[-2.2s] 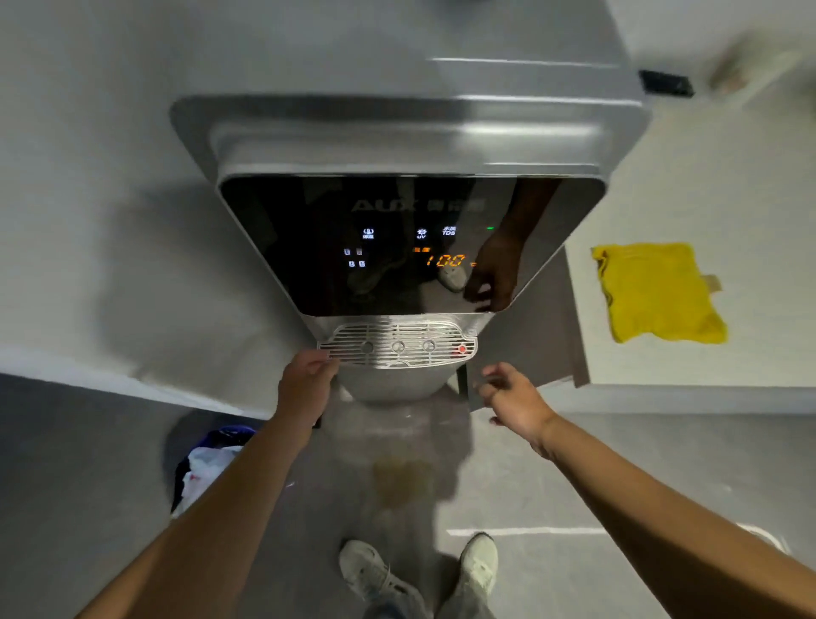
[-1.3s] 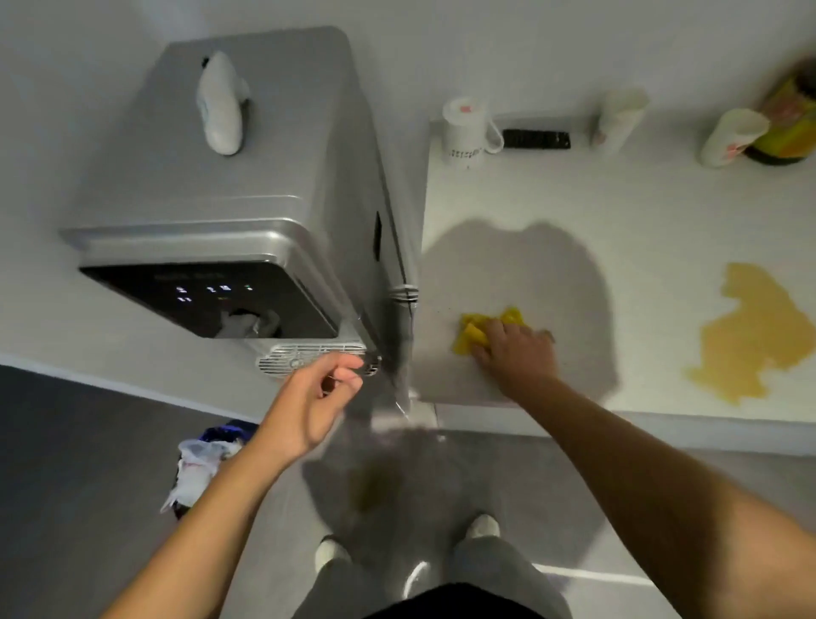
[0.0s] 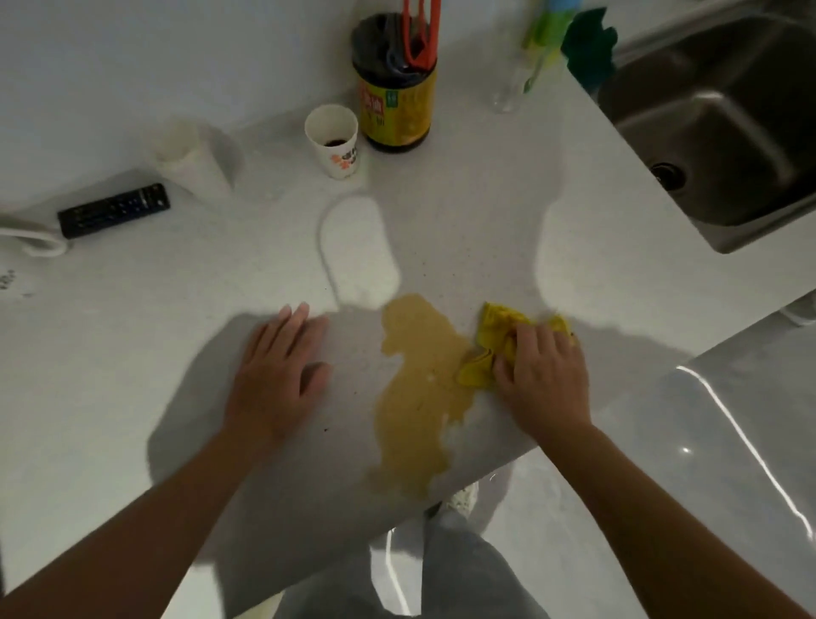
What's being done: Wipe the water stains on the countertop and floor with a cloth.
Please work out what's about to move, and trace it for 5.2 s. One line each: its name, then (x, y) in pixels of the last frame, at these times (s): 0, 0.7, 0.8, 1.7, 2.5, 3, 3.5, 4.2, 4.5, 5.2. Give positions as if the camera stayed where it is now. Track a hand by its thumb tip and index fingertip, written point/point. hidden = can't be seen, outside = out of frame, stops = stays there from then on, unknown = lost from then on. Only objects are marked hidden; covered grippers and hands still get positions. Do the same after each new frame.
yellow cloth: (513, 342) (511, 380) (492, 383) (410, 265) (448, 443) (406, 307) (413, 429) (354, 316) (320, 275) (311, 497)
left hand: (321, 365)/(316, 322) (324, 362)/(320, 318) (311, 366)/(303, 323) (318, 365)/(313, 321) (261, 431)/(250, 387) (248, 431)/(233, 389) (246, 436)/(235, 392) (235, 435)/(225, 395) (225, 437)/(212, 403) (107, 593)/(99, 530)
right hand: (507, 355)/(523, 345) (480, 404)/(489, 358) (467, 409)/(471, 361) (398, 293)/(382, 253) (412, 455)/(444, 408) (374, 323)/(385, 278) (398, 457)/(385, 403) (311, 320)/(355, 287) (292, 301)/(282, 258) (260, 516)/(304, 454)

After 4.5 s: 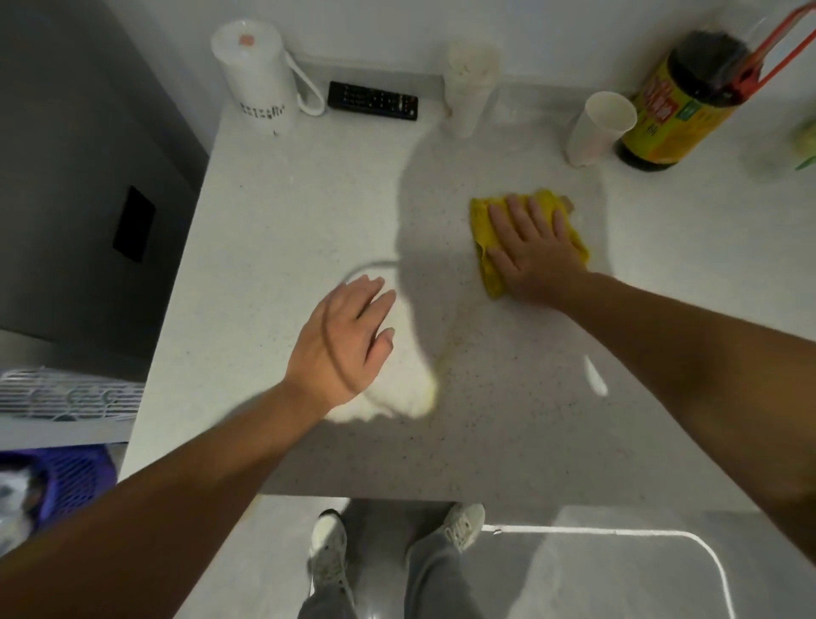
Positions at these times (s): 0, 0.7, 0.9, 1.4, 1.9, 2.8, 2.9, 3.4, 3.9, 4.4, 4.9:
yellow cloth: (525, 237) (437, 429) (437, 338) (382, 227) (367, 415) (249, 411) (251, 454) outside outside (205, 580) (260, 520)
left hand: (386, 332)/(382, 298) (232, 408)/(245, 352) (234, 406)/(245, 356) (236, 405)/(246, 346) (168, 400)/(149, 373) (104, 445)/(153, 475) (77, 501)/(122, 529) outside outside (147, 548)/(154, 522) (176, 535)/(180, 495)
right hand: (491, 248)/(496, 207) (386, 418)/(437, 389) (390, 326)/(438, 309) (350, 247)/(354, 205) (314, 418)/(362, 376) (204, 442)/(226, 392) (226, 476)/(254, 441) outside outside (200, 588)/(213, 580) (262, 521)/(272, 506)

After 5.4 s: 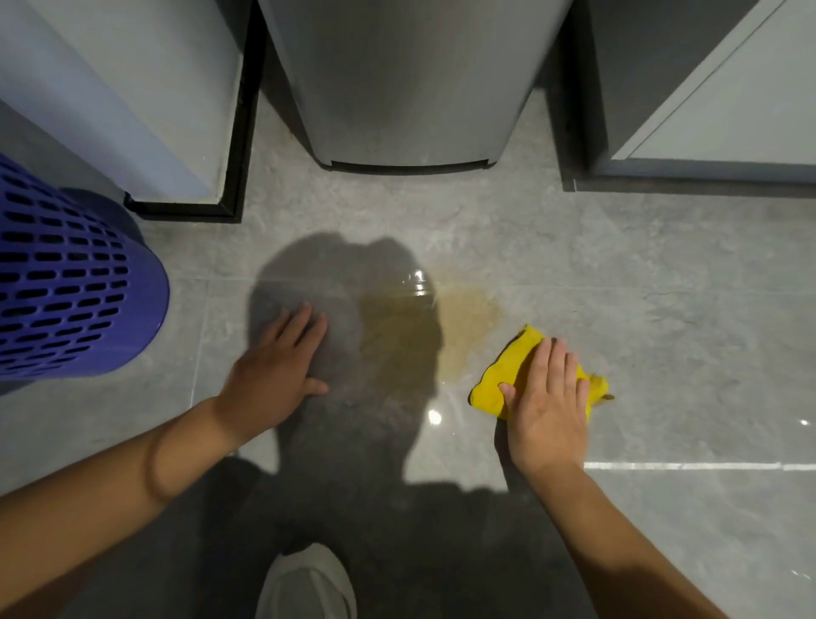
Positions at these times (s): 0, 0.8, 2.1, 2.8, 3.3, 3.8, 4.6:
yellow cloth: (529, 380) (477, 398) (383, 301) (391, 268) (406, 391) (431, 333) (428, 439)
left hand: (326, 392)/(319, 316) (329, 386)/(320, 310) (400, 333)/(395, 285) (412, 294)/(409, 252) (409, 424)/(429, 373) (470, 361)/(441, 313) (433, 486)/(454, 424)
right hand: (509, 382)/(548, 349) (451, 412)/(473, 370) (475, 445)/(521, 341) (534, 448)/(590, 348) (534, 449)/(592, 350) (536, 448)/(594, 349) (568, 538)/(635, 425)

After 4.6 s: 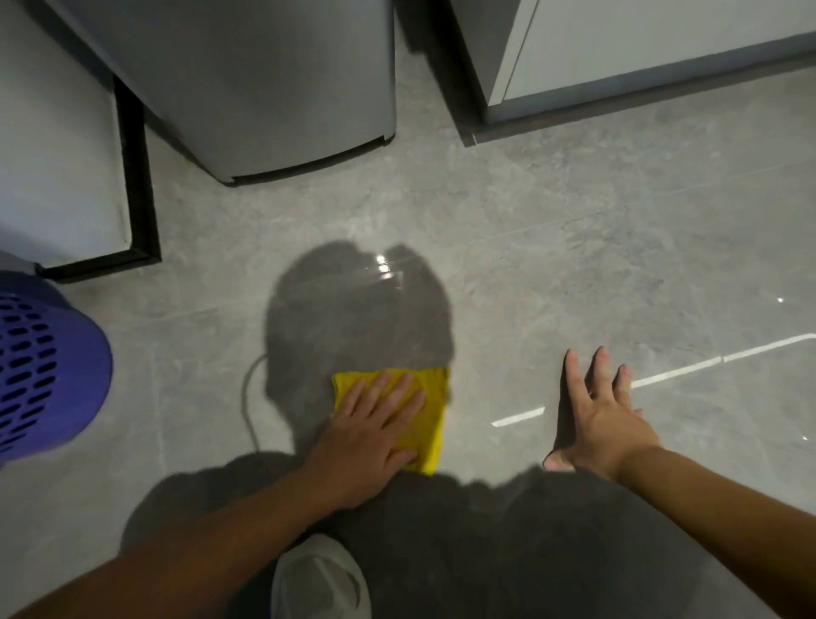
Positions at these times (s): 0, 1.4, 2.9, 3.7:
yellow cloth: (395, 413) (528, 473) hidden hidden
left hand: (410, 455)/(416, 393) (518, 505)/(545, 499) unknown
right hand: (539, 464)/(575, 347) (606, 420)/(592, 416) unknown

